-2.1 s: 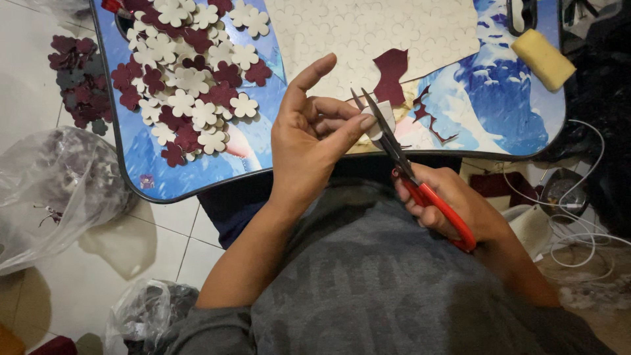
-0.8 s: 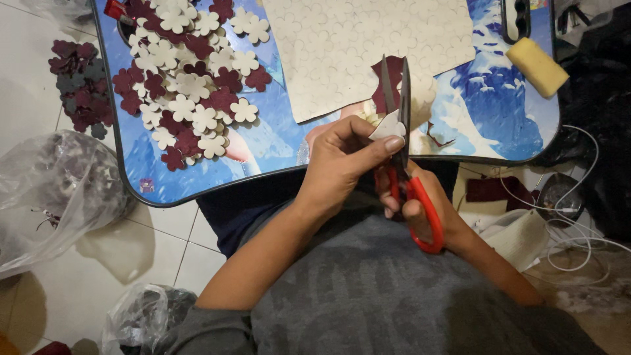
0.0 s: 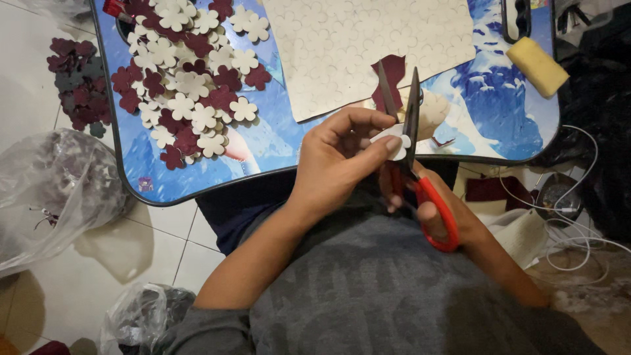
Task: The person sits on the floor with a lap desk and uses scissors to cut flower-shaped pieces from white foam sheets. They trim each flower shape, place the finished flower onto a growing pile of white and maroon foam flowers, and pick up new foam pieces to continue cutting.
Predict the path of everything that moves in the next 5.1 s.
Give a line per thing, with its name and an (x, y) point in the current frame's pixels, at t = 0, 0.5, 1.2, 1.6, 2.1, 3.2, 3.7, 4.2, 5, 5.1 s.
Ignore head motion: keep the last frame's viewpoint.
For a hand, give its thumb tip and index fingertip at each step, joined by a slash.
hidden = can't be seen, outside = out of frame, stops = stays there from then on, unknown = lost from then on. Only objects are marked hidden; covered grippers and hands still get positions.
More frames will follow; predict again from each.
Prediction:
small white foam piece: (392, 141) (386, 139) (374, 136) (366, 133) (362, 119) (376, 129) (376, 131) (369, 126) (379, 127) (378, 127)
left hand: (391, 143)/(391, 124) (381, 139)/(378, 113) (368, 132)/(359, 102) (357, 126)/(349, 96) (366, 123)/(349, 86) (384, 136)/(366, 89) (382, 139)/(365, 90) (370, 131)/(349, 83) (377, 136)/(359, 88) (376, 136)/(358, 86)
right hand: (433, 210)/(375, 168) (434, 209)/(393, 190) (438, 211)/(401, 199) (430, 214)/(404, 204) (418, 214)/(398, 197) (426, 212)/(382, 175) (426, 211)/(389, 185) (426, 212)/(394, 193) (426, 211)/(387, 183) (426, 211)/(389, 186)

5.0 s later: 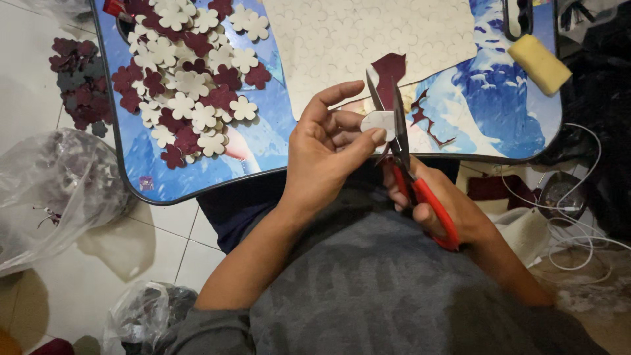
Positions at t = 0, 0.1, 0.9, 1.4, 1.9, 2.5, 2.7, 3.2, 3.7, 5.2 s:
small white foam piece: (379, 126) (378, 126) (373, 123) (375, 124) (388, 129) (393, 129) (392, 129) (393, 135) (394, 140) (379, 133)
left hand: (377, 135)/(359, 87) (376, 134)/(358, 84) (363, 124)/(339, 72) (372, 130)/(352, 84) (380, 133)/(370, 119) (391, 139)/(383, 117) (392, 138)/(383, 117) (389, 139)/(385, 118) (391, 142)/(388, 122) (377, 131)/(371, 105)
right hand: (426, 211)/(387, 182) (425, 211)/(389, 186) (423, 215)/(403, 199) (424, 211)/(393, 191) (436, 210)/(396, 191) (427, 213)/(394, 187) (420, 211)/(393, 186) (426, 210)/(382, 171) (431, 210)/(383, 169) (420, 209)/(386, 179)

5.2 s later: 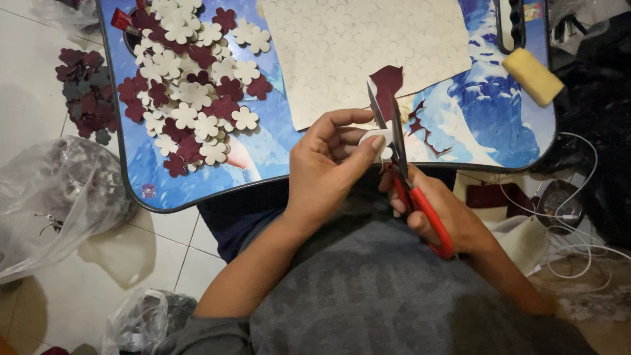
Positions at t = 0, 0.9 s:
left hand: (376, 141)/(370, 115) (374, 143)/(358, 106)
right hand: (418, 218)/(385, 187) (420, 222)/(394, 199)

